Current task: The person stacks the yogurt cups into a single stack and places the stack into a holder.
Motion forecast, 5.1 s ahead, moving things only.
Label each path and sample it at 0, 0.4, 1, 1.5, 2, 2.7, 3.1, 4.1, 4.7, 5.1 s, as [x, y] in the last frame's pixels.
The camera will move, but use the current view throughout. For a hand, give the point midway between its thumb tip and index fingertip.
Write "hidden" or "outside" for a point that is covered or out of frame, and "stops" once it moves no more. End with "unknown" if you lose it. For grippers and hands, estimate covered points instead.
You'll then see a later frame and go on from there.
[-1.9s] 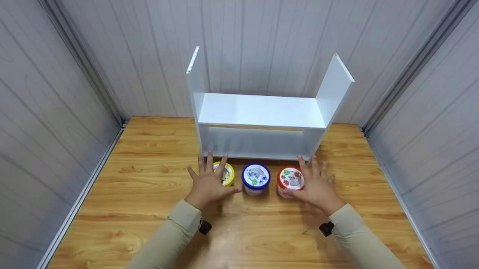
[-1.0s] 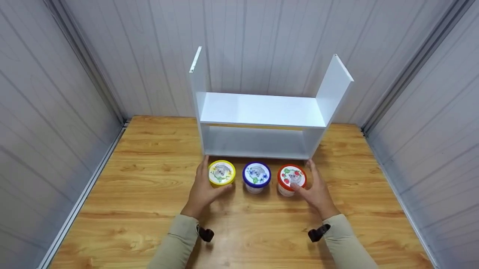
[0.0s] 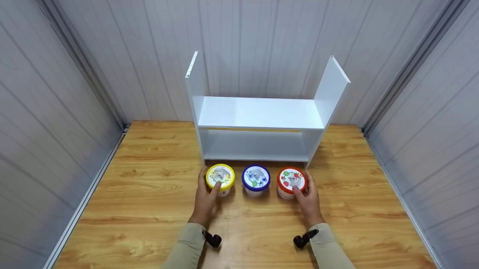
red-lidded yogurt cup: [291, 182] [291, 183] [291, 183] [290, 183] [291, 183] [291, 183] [291, 183] [292, 171] [284, 168] [282, 165]
right hand: [298, 176] [298, 177] [298, 178] [298, 179] [297, 179] [297, 178] [297, 178] [298, 166] [291, 162] [289, 159]

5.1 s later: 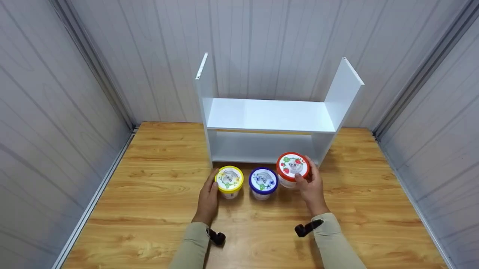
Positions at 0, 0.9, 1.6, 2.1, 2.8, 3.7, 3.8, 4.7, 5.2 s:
red-lidded yogurt cup: [292, 169] [281, 163] [269, 164] [261, 164] [251, 164] [240, 165] [238, 165] [229, 168] [229, 168]
yellow-lidded yogurt cup: [229, 182] [229, 181] [230, 181] [229, 181] [228, 182] [228, 185] [228, 186] [229, 192] [229, 192]
right hand: [298, 163] [287, 157] [274, 158] [267, 158] [256, 157] [244, 157] [243, 157] [238, 158] [237, 158]

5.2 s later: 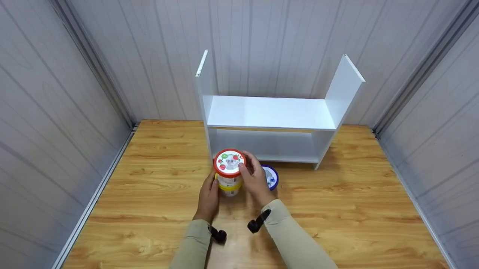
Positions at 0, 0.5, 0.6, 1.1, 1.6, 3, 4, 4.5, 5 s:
right hand: [238, 156] [238, 156] [238, 156] [243, 156] [262, 158] [272, 173] [268, 178] stops

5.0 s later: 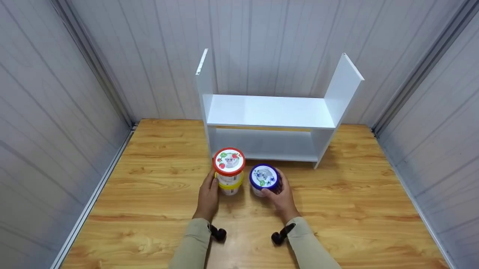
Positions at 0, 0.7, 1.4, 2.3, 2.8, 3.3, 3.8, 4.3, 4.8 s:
blue-lidded yogurt cup: [264, 179] [265, 176] [267, 171] [267, 166] [266, 164] [266, 159] [265, 156] [263, 153] [262, 150]
right hand: [267, 178] [269, 174] [271, 168] [271, 164] [270, 161] [270, 156] [270, 153] [269, 149] [267, 145]

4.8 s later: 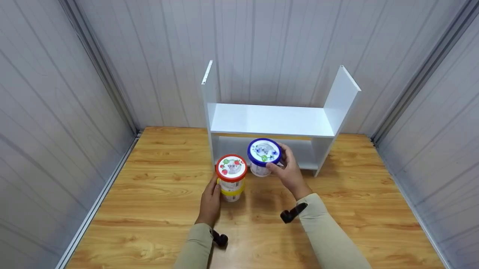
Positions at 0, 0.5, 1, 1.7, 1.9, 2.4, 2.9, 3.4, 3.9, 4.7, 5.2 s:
blue-lidded yogurt cup: [263, 155] [262, 152] [258, 150] [250, 149] [248, 149] [243, 150] [239, 152] [236, 153] [233, 154] stops
right hand: [269, 152] [267, 148] [263, 145] [255, 143] [253, 143] [248, 144] [244, 144] [241, 146] [238, 147] stops

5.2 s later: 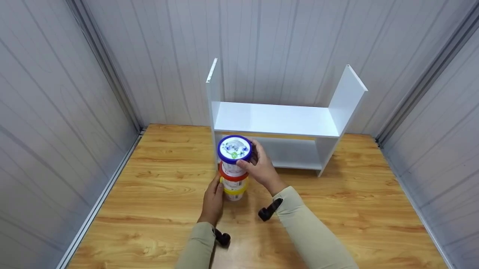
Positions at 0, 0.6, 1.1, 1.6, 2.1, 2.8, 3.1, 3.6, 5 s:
right hand: [239, 147] [251, 145] [270, 145] [283, 146] [298, 148] [320, 148] [328, 148] [337, 144] [335, 135]

